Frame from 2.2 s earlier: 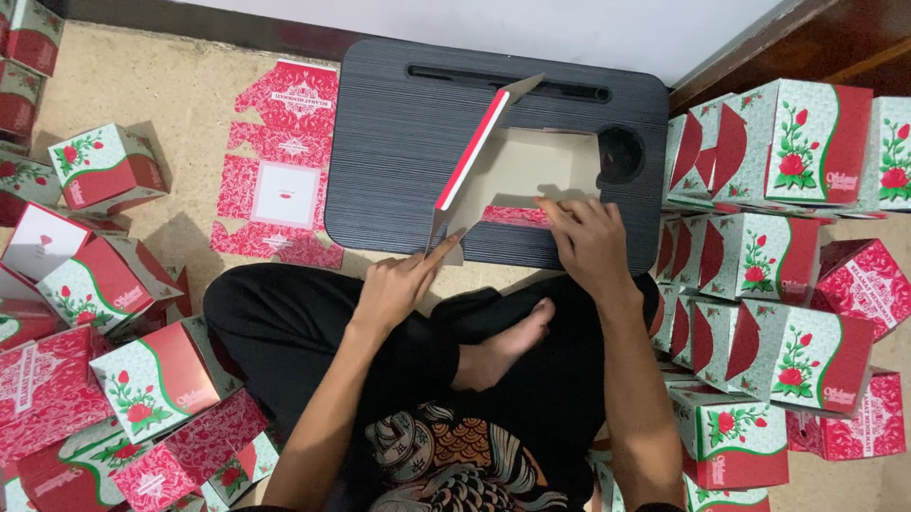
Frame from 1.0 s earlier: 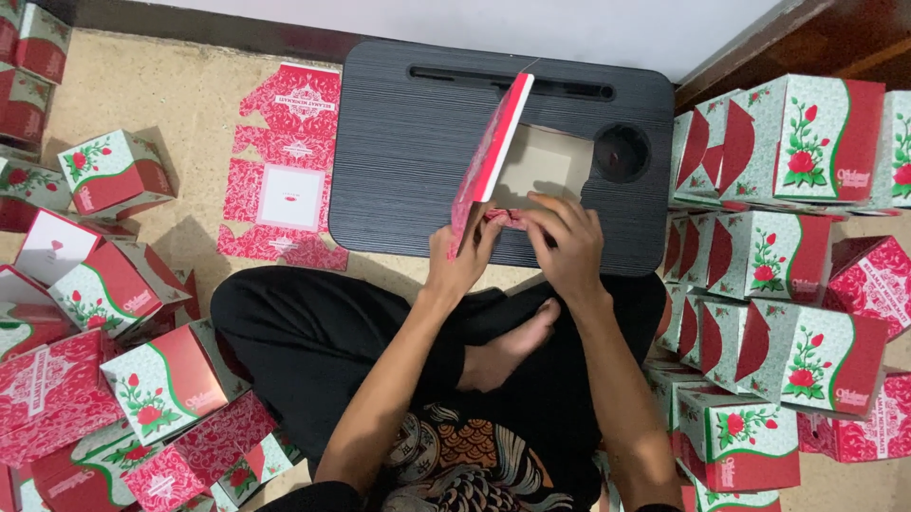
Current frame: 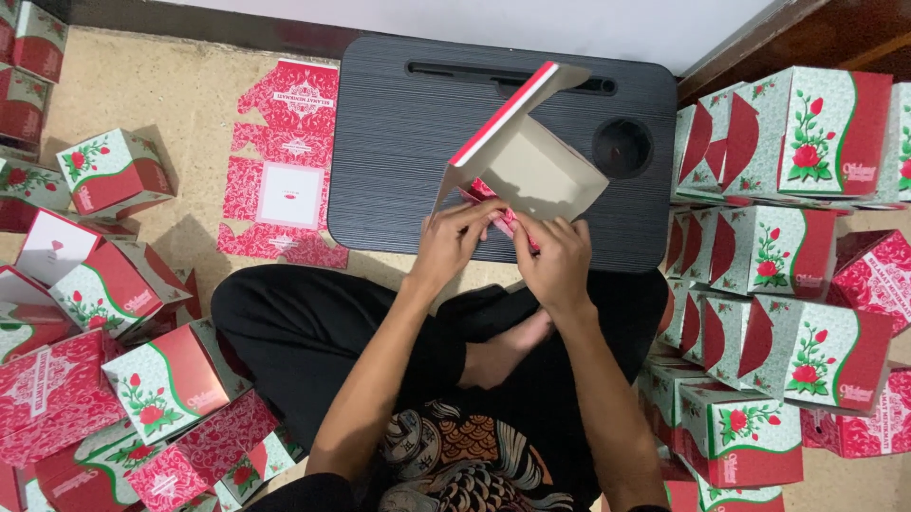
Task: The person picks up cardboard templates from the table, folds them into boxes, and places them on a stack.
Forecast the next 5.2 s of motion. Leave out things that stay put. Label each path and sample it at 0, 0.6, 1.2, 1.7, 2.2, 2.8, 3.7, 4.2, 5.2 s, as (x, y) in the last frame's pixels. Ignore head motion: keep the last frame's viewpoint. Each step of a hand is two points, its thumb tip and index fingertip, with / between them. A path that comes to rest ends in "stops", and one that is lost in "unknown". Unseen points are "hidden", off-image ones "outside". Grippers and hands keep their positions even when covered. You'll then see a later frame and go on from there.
pink patterned cardboard box: (527, 168) (530, 165) (540, 169) (546, 173) (550, 158) (536, 167) (552, 165) (556, 164) (551, 172)
left hand: (491, 214)/(510, 203) (494, 205)/(495, 198) (497, 215)/(492, 172) (480, 166)/(464, 135) (511, 172)/(499, 129) (489, 176)/(481, 140) (502, 186)/(492, 157) (511, 197)/(501, 148) (498, 195)/(495, 173)
right hand: (515, 225)/(514, 215) (512, 227)/(514, 216) (500, 238)/(496, 201) (643, 169)/(673, 135) (608, 158)/(666, 107) (589, 159)/(618, 109) (620, 145)/(636, 103) (632, 148)/(631, 126) (601, 203)/(603, 154)

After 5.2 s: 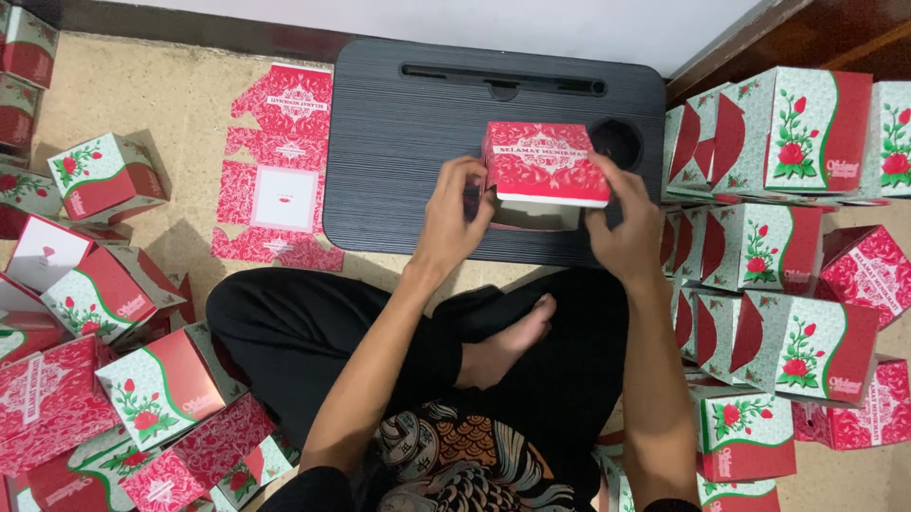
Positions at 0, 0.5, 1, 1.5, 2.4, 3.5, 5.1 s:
left hand: (490, 197)/(487, 175) (479, 193)/(483, 163) (480, 192)/(485, 174) (478, 198)/(484, 141) (474, 189)/(487, 133) (487, 210)/(493, 187) (202, 174)/(190, 164)
right hand: (591, 204)/(592, 156) (561, 237)/(580, 177) (558, 223)/(549, 205) (565, 226)/(558, 204) (589, 184)/(575, 174) (553, 225)/(534, 202) unknown

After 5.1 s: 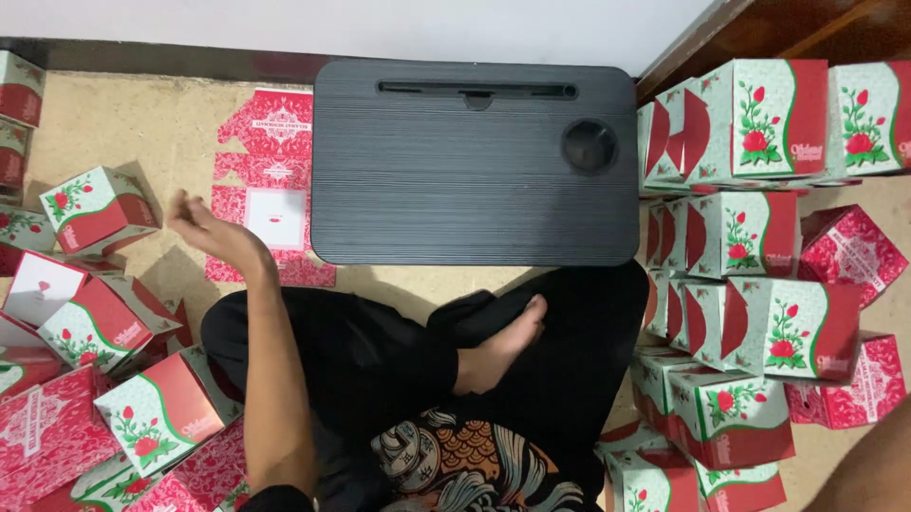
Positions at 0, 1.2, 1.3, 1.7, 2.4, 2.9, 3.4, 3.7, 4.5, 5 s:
pink and beige flat box template: (272, 188) (278, 189) (278, 190) (266, 177) (261, 196) (203, 144) (256, 171) (170, 138) (491, 226) (473, 236)
left hand: (186, 200)/(175, 192) (332, 272)/(302, 230) (344, 276)/(307, 227) (260, 231)/(266, 225) (258, 217)/(234, 209) (187, 190)/(127, 130) (242, 196)/(228, 160) (97, 172)/(88, 155) (366, 269)/(343, 250) (475, 249)/(476, 221)

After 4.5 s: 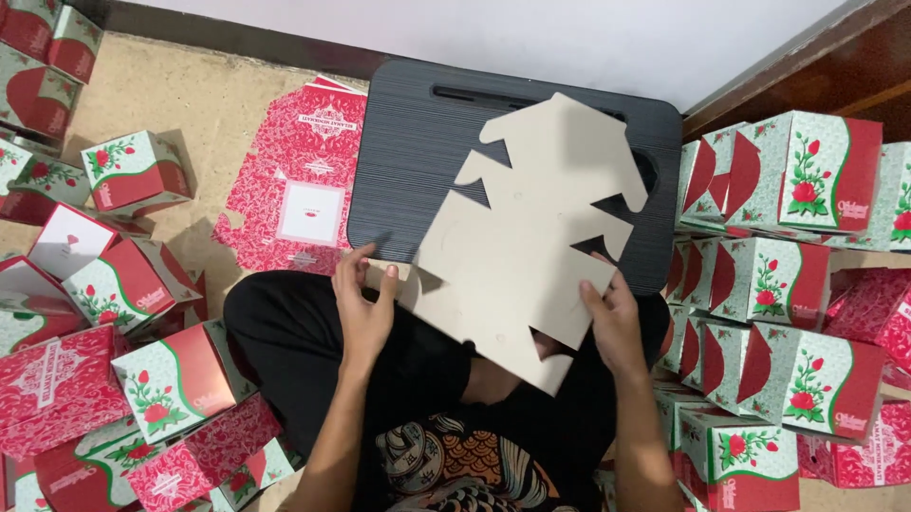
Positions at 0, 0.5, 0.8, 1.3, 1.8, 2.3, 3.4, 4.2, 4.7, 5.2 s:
pink and beige flat box template: (524, 242) (502, 249) (502, 251) (514, 245) (515, 246) (517, 244) (519, 245) (520, 251) (522, 250) (520, 241)
left hand: (395, 269)/(374, 248) (505, 263)/(508, 235) (513, 272)/(514, 237) (521, 267)/(519, 233) (521, 266)/(518, 234) (514, 192)/(513, 185) (515, 138)/(512, 148) (511, 176)/(527, 146) (534, 159)/(550, 131) (560, 208)/(570, 171)
right hand: (586, 286)/(597, 255) (562, 291)/(581, 306) (555, 191)/(565, 180) (519, 155)/(553, 117) (538, 142)/(536, 129) (534, 135)/(531, 128) (555, 159)/(543, 157) (578, 166)/(554, 154) (558, 138)/(562, 141) (597, 172)/(619, 176)

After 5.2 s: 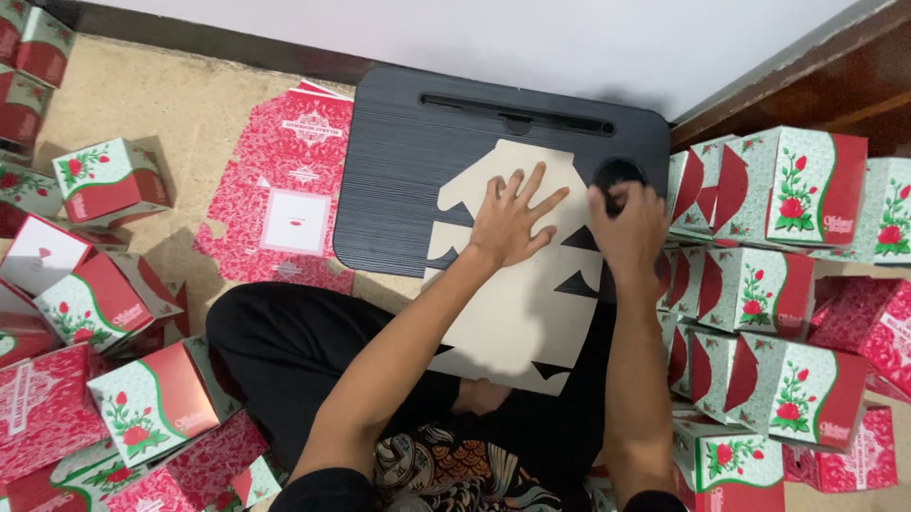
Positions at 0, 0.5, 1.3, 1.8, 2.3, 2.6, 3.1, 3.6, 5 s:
left hand: (556, 230)/(565, 191) (554, 231)/(563, 189) (536, 211)/(557, 191) (554, 191)/(569, 180) (550, 193)/(573, 172) (565, 170)/(569, 134) (491, 202)/(452, 177) (472, 172)/(458, 170) (507, 200)/(512, 165)
right hand: (592, 192)/(615, 197) (579, 208)/(610, 197) (619, 203)/(584, 178) (539, 218)/(560, 184) (548, 224)/(570, 185) (547, 224)/(595, 187) (597, 214)/(622, 189) (499, 220)/(494, 193) (520, 213)/(518, 186)

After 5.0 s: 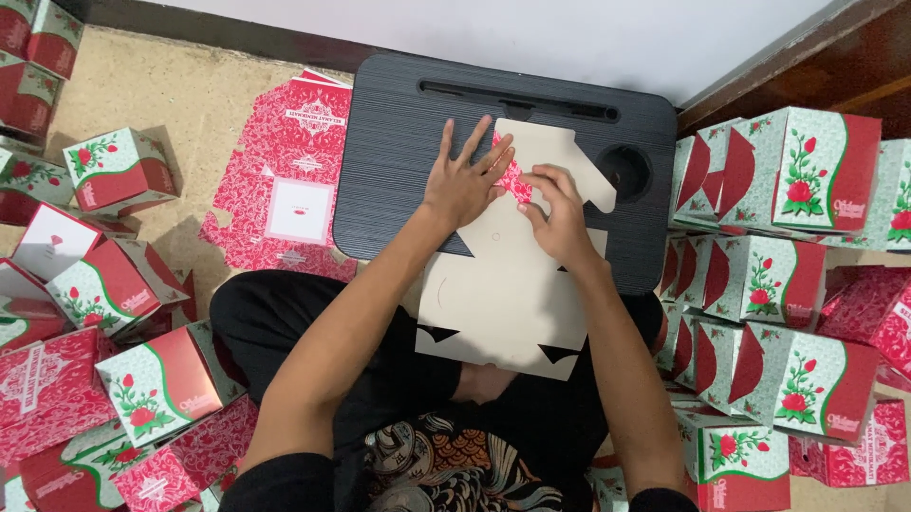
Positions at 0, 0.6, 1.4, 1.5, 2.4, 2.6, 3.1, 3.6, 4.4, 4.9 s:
pink and beige flat box template: (515, 250) (507, 240) (510, 247) (506, 242) (495, 255) (502, 251) (505, 247) (485, 258) stops
left hand: (508, 190)/(513, 155) (489, 180)/(484, 122) (521, 242)/(513, 206) (523, 243)/(507, 200) (515, 221)/(503, 197) (502, 212)/(497, 192) (497, 208)/(496, 178) (396, 168)/(424, 177) (495, 214)/(506, 180) (495, 213)/(503, 178)
right hand: (521, 203)/(519, 176) (553, 153)/(548, 136) (535, 133)/(550, 102) (548, 107)/(545, 100) (547, 225)/(522, 208) (563, 222)/(555, 205) (589, 183)/(595, 166) (547, 218)/(532, 203) (503, 201)/(502, 168) (515, 207)/(512, 178)

